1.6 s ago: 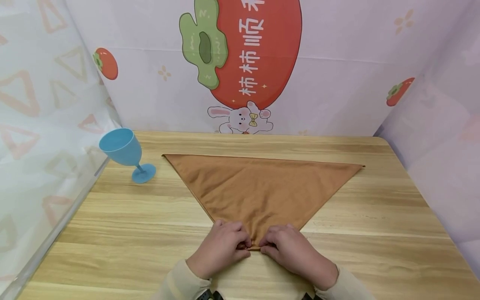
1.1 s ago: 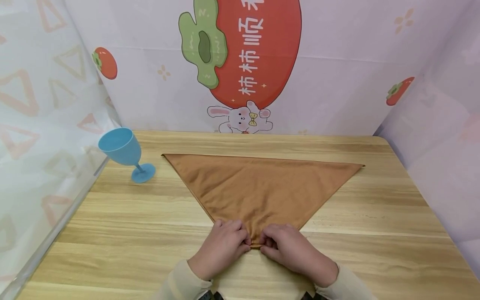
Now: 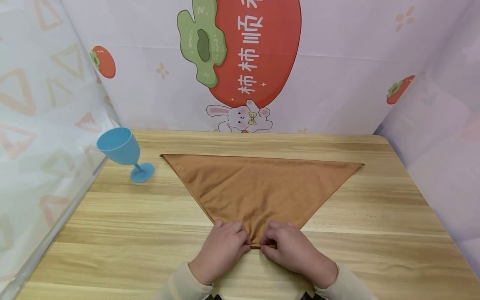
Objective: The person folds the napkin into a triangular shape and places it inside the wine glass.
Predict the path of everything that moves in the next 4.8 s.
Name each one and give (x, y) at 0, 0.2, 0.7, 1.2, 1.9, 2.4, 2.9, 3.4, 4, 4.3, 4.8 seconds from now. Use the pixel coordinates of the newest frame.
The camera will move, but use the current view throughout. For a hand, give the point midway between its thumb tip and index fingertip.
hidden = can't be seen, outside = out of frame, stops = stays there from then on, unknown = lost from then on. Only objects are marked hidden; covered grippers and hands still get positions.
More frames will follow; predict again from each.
left hand: (249, 251) (249, 250) (249, 247) (249, 242) (249, 248) (248, 243) (246, 244) (246, 247) (246, 242) stops

